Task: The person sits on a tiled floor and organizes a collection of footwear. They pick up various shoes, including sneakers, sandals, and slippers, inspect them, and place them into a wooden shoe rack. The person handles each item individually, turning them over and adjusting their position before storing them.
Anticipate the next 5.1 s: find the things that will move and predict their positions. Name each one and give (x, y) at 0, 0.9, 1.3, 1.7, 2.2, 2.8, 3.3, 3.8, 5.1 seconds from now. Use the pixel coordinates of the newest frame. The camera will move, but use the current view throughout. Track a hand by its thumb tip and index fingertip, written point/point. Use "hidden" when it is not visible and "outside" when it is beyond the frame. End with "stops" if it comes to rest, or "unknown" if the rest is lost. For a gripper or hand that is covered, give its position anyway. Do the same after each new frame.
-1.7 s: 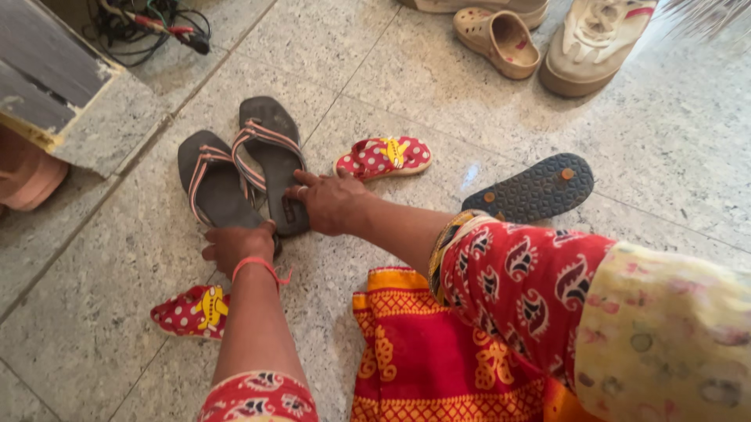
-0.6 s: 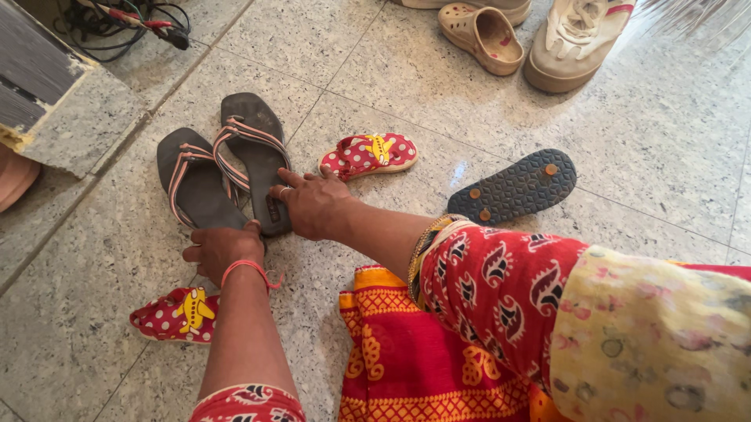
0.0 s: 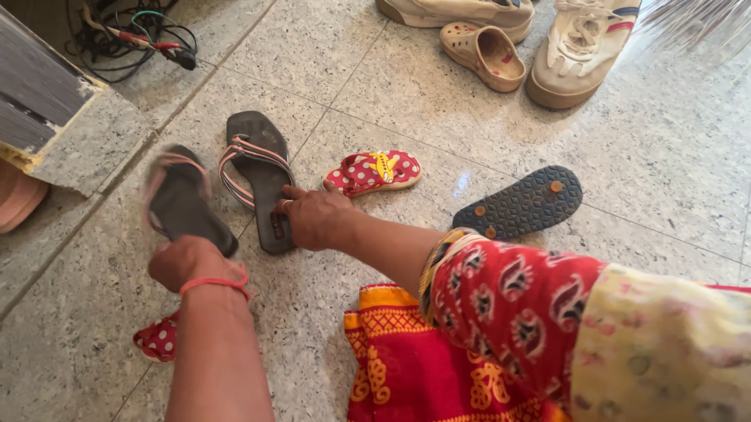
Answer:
black sandal with striped straps: (185, 206) (258, 165) (252, 170) (233, 180) (241, 179) (232, 170) (228, 167) (240, 183) (79, 238)
black sandal with striped straps: (263, 178) (227, 167) (214, 173) (218, 188) (258, 163) (217, 180) (191, 161) (193, 180) (29, 264)
left hand: (185, 244)/(187, 244) (263, 216)/(247, 223) (267, 219)/(249, 222) (267, 219)/(251, 214) (267, 221)/(253, 217) (258, 209)/(217, 209) (247, 239)/(190, 216) (248, 208)/(239, 209) (43, 297)/(103, 276)
right hand: (302, 230)/(276, 208) (293, 203)/(284, 152) (291, 212)/(297, 159) (275, 219)/(254, 161) (284, 216)/(290, 193) (296, 219)/(285, 192) (285, 208)/(277, 195) (274, 193)/(274, 200) (107, 275)/(113, 228)

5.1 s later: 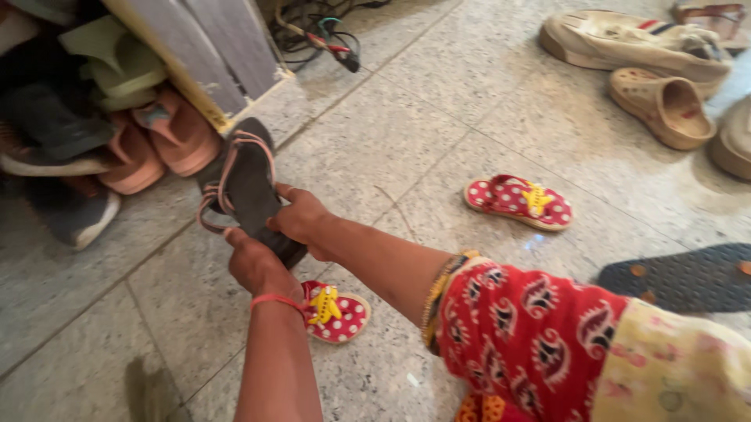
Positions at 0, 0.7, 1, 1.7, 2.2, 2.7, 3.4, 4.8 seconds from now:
black sandal with striped straps: (255, 188) (80, 245) (19, 248) outside outside outside outside (18, 165)
black sandal with striped straps: (219, 199) (63, 265) (2, 268) outside outside outside outside outside
left hand: (226, 227)/(262, 223) (93, 291)/(134, 274) (36, 293)/(88, 268) (26, 205)/(31, 198) (3, 169)/(16, 178) (13, 168)/(5, 173) (15, 164)/(16, 160) (54, 184)/(12, 166)
right hand: (268, 223)/(274, 186) (150, 270)/(141, 225) (109, 290)/(93, 218) (70, 199)/(64, 168) (34, 159)/(45, 162) (94, 187)/(91, 162) (99, 168)/(87, 114) (162, 183)/(121, 153)

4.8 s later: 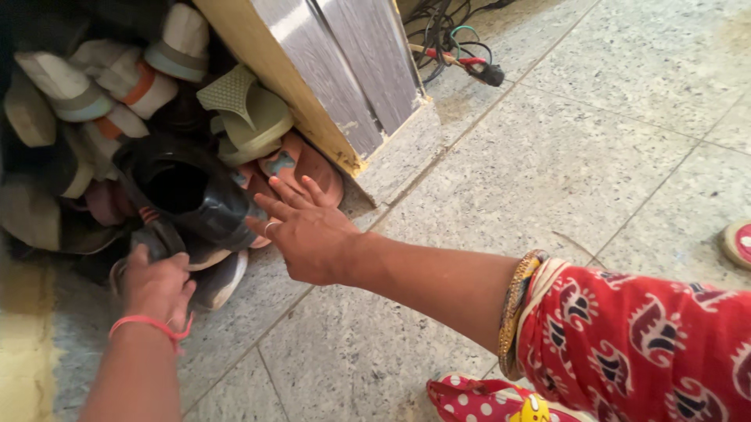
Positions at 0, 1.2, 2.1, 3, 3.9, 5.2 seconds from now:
black sandal with striped straps: (155, 244) (177, 388) hidden hidden hidden hidden
left hand: (187, 258)/(149, 241) (378, 237)/(354, 194) (550, 213)/(537, 206) (548, 224)/(545, 207) (561, 209)/(550, 214) outside/(732, 91)
right hand: (296, 252)/(253, 221) (433, 250)/(404, 205) (614, 252)/(563, 214) (619, 249)/(573, 216) (603, 221)/(592, 212) outside

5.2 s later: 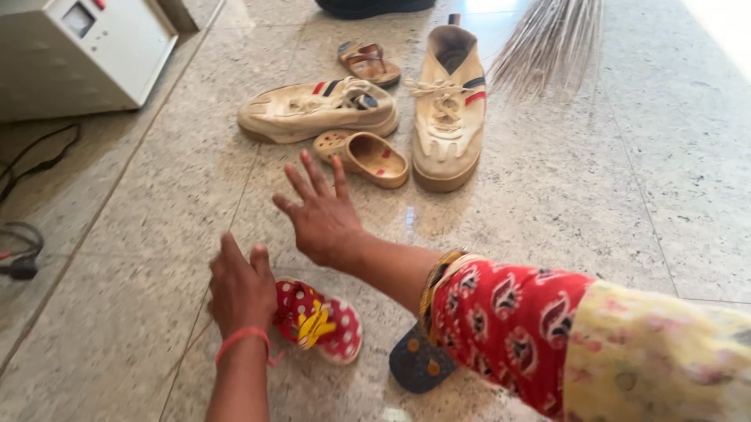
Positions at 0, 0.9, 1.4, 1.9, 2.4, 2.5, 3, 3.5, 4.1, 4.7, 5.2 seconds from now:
red polka-dot child's flip-flop: (315, 320) (315, 320) (315, 320) (315, 320) (313, 376) (317, 375) outside stops
small beige clog: (361, 158) (310, 195) (268, 267) (255, 280) (216, 353) (192, 397) outside (196, 349) (212, 307) (220, 264) (229, 254)
left hand: (261, 248)/(227, 236) (282, 204)/(288, 186) (208, 267)/(233, 257) (233, 291)/(208, 262) outside outside outside (206, 346)/(161, 322) (204, 316)/(162, 303) (213, 262)/(155, 254) (281, 193)/(254, 161)
right hand: (307, 225)/(278, 195) (325, 211)/(318, 173) (291, 273)/(259, 242) (284, 276)/(244, 247) (251, 339)/(234, 307) (235, 375)/(216, 344) (194, 410)/(187, 367) (215, 338)/(209, 307) (310, 214)/(311, 174) (310, 210)/(302, 180) (317, 207)/(302, 178)

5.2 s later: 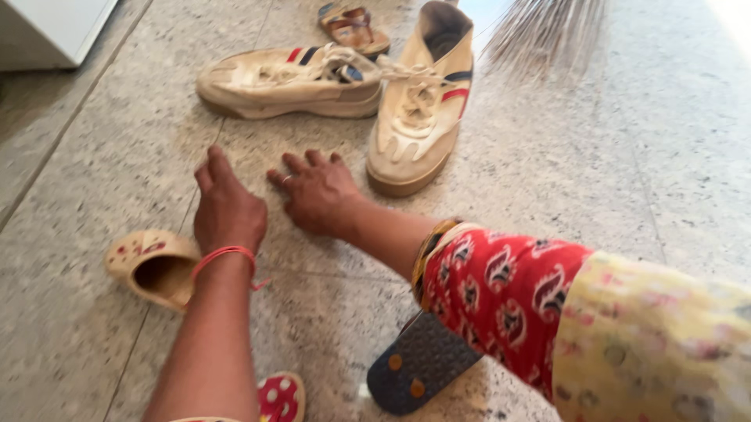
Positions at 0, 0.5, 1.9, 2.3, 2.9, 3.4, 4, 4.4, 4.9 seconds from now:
white sneaker with red and navy stripes: (290, 82) (290, 82) (279, 147) (279, 160) (281, 167) (292, 159) (294, 162) (279, 162) (276, 156)
left hand: (243, 190)/(210, 148) (299, 105)/(289, 70) (308, 206)/(296, 173) (307, 224)/(300, 186) (313, 229)/(297, 188) (293, 223)/(291, 182) (311, 186)/(305, 195) (289, 181)/(249, 170) (306, 191)/(273, 171)
right hand: (288, 207)/(270, 170) (319, 150)/(328, 78) (338, 186)/(331, 176) (346, 195)/(326, 182) (339, 207)/(310, 180) (342, 206)/(322, 189) (384, 177)/(354, 147) (337, 180)/(316, 134) (332, 220)/(318, 183)

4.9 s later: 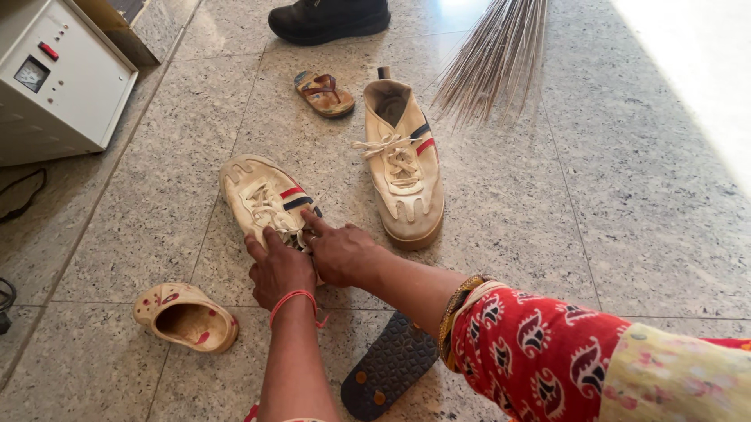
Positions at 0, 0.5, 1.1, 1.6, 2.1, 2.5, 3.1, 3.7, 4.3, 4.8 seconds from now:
white sneaker with red and navy stripes: (271, 211) (273, 211) (282, 217) (291, 195) (202, 213) (105, 292) outside outside outside outside
left hand: (293, 243)/(266, 227) (280, 244)/(226, 239) (260, 239)/(255, 230) (248, 211)/(266, 210) (167, 250)/(171, 233) (76, 343)/(77, 341) outside outside outside outside
right hand: (315, 267)/(305, 235) (315, 223)/(304, 179) (307, 212)/(319, 225) (311, 191)/(318, 208) (226, 194)/(231, 211) (134, 280)/(146, 259) outside outside outside outside

